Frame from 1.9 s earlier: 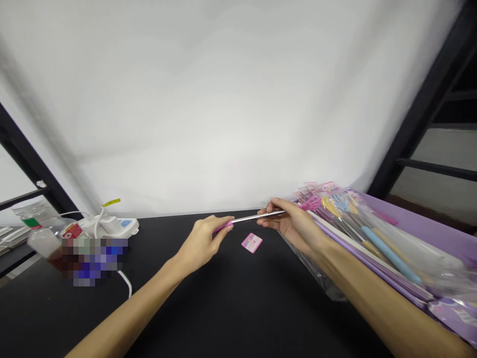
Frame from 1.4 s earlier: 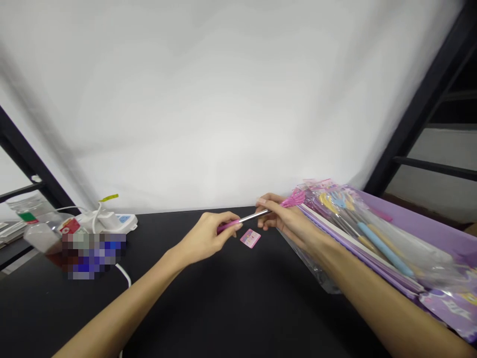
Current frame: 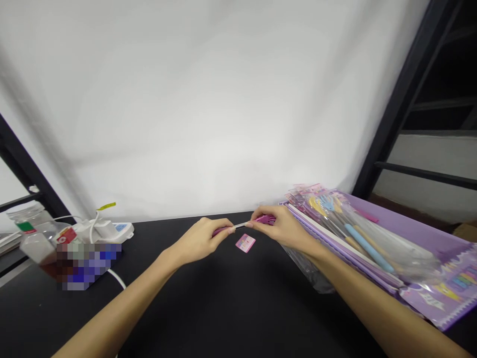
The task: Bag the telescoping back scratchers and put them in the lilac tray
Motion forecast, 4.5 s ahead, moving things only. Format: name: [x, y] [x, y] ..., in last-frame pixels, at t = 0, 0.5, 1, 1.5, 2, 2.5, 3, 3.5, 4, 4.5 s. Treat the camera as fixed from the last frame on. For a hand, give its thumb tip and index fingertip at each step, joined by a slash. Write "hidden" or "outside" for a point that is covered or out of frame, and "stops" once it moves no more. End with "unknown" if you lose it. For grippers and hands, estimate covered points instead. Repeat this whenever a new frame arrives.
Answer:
pink telescoping back scratcher: [237, 227] [232, 225] [243, 216] [256, 209] [268, 206] [268, 205] [260, 210] [242, 214] [244, 214] [254, 204]
left hand: [233, 229]/[233, 237] [232, 230]/[231, 235] [224, 230]/[220, 232] [220, 225]/[215, 227] [216, 223]/[214, 223] [216, 217]/[218, 208] [204, 216]/[205, 218] [210, 219]/[214, 220] [215, 219]/[214, 223] [202, 214]/[204, 210]
right hand: [247, 223]/[252, 226] [242, 219]/[243, 218] [272, 192]/[274, 201] [289, 184]/[284, 197] [284, 186]/[278, 201] [267, 196]/[265, 202] [275, 197]/[262, 207] [299, 195]/[289, 202] [309, 188]/[293, 200] [323, 179]/[308, 191]

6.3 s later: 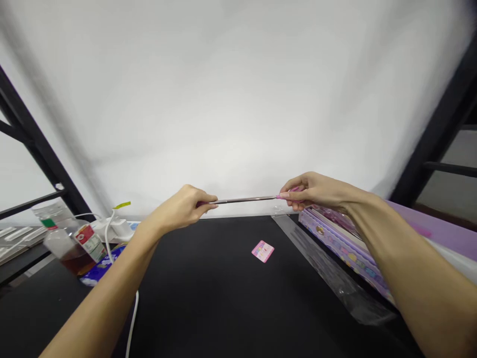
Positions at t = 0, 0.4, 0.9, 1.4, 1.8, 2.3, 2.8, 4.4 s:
pink telescoping back scratcher: [246, 200] [239, 218] [238, 201] [238, 203] [241, 206] [251, 201] [250, 195] [229, 228]
right hand: [280, 202]/[280, 201] [252, 223]/[257, 221] [307, 180]/[317, 184] [332, 164]/[323, 175] [331, 155]/[320, 172] [299, 159]/[294, 178] [299, 166]/[296, 182] [304, 251]/[299, 238]

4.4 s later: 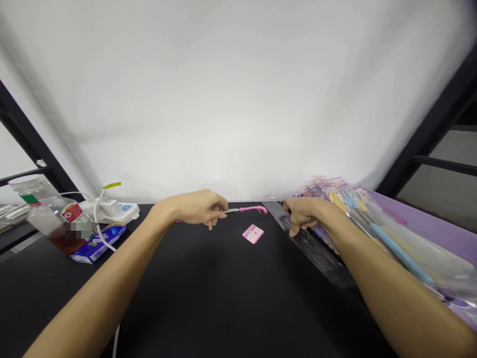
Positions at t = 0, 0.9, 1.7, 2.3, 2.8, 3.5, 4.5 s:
pink telescoping back scratcher: [222, 212] [220, 224] [210, 232] [215, 223] [215, 222] [215, 226] [223, 209]
clear plastic sleeve bag: [306, 242] hidden [268, 174] [260, 161] [262, 165] [267, 168] [279, 175]
left hand: [225, 217]/[222, 223] [231, 225]/[228, 229] [220, 232]/[232, 235] [225, 227]/[233, 229] [231, 225]/[229, 228] [232, 228]/[230, 224] [234, 215]/[229, 214]

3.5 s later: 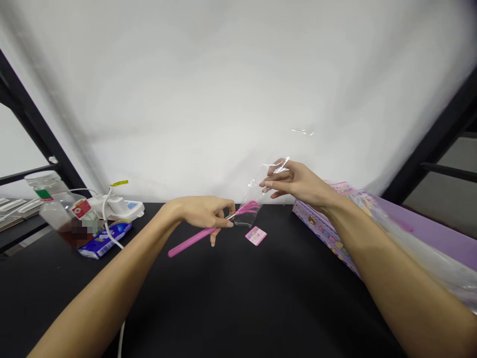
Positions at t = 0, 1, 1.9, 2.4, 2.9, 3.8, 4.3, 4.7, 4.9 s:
pink telescoping back scratcher: [218, 226] [227, 209] [251, 192] [261, 188] [271, 182] [276, 178] [272, 181] [272, 185] [272, 185]
clear plastic sleeve bag: [273, 171] [286, 178] [278, 175] [277, 181] [277, 179] [279, 176] [275, 180] stops
left hand: [236, 229]/[233, 225] [238, 216]/[232, 215] [239, 208]/[233, 208] [232, 220]/[240, 206] [238, 215]/[237, 210] [235, 215]/[239, 201] [243, 207]/[238, 205] [243, 200]/[242, 193] [242, 203]/[243, 201]
right hand: [262, 182]/[270, 176] [254, 187]/[253, 186] [249, 198]/[248, 198] [251, 193]/[250, 195] [253, 195]/[250, 195] [255, 191]/[253, 193] [254, 192]/[253, 196] [252, 197]/[249, 196] [251, 200]/[249, 199]

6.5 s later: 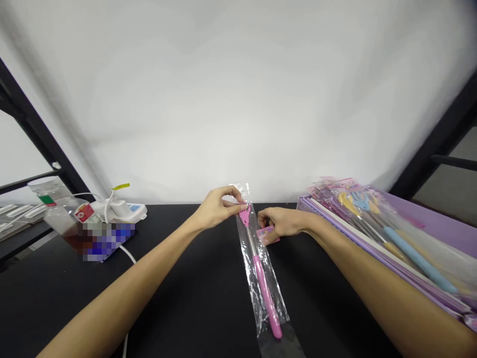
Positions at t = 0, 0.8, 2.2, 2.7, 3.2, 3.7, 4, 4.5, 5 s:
pink telescoping back scratcher: [256, 259] [249, 282] [246, 287] [245, 277] [242, 278] [241, 278] [243, 275] [249, 276] [255, 259]
clear plastic sleeve bag: [258, 263] [249, 280] [247, 284] [246, 277] [242, 278] [241, 278] [243, 275] [249, 277] [256, 263]
small pink label card: [268, 235] [265, 199] [253, 201] [251, 202] [251, 201] [251, 206] [250, 201] [250, 200] [244, 190]
left hand: [248, 207]/[242, 203] [249, 225]/[254, 188] [250, 229]/[253, 186] [250, 222]/[245, 185] [251, 223]/[245, 196] [252, 223]/[246, 198] [252, 220]/[249, 201] [257, 218]/[254, 224] [255, 203]/[251, 204]
right hand: [263, 245]/[264, 229] [264, 202]/[266, 199] [257, 197]/[251, 195] [256, 198]/[249, 189] [254, 195]/[251, 197] [256, 200]/[253, 197] [253, 201]/[251, 199] [250, 200]/[250, 192] [251, 200]/[254, 190]

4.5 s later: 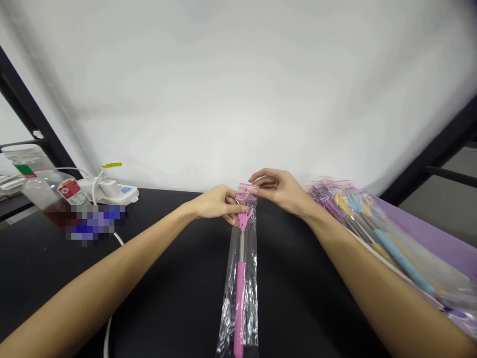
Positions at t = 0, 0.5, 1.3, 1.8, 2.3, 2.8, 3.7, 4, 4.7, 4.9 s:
pink telescoping back scratcher: [241, 266] [247, 250] [382, 222] [388, 233] [370, 225] stops
clear plastic sleeve bag: [241, 266] [248, 254] [380, 222] [387, 235] [372, 227] stops
small pink label card: [247, 192] [242, 181] [347, 168] [343, 184] stops
lilac tray of bagged back scratchers: [401, 256] [401, 256] [473, 273] [446, 266] [431, 263] [391, 252] stops
left hand: [254, 210]/[250, 216] [253, 195]/[248, 196] [350, 220]/[335, 208] [347, 230]/[326, 209] [330, 219]/[318, 203] [260, 215]/[262, 213] [222, 228]/[229, 225] stops
right hand: [248, 191]/[249, 183] [249, 192]/[253, 182] [371, 207]/[375, 202] [367, 215]/[361, 211] [365, 209]/[357, 210] [289, 196]/[285, 198] [253, 228]/[247, 228] [254, 228]/[247, 227] [254, 229]/[249, 231] [254, 230]/[249, 231]

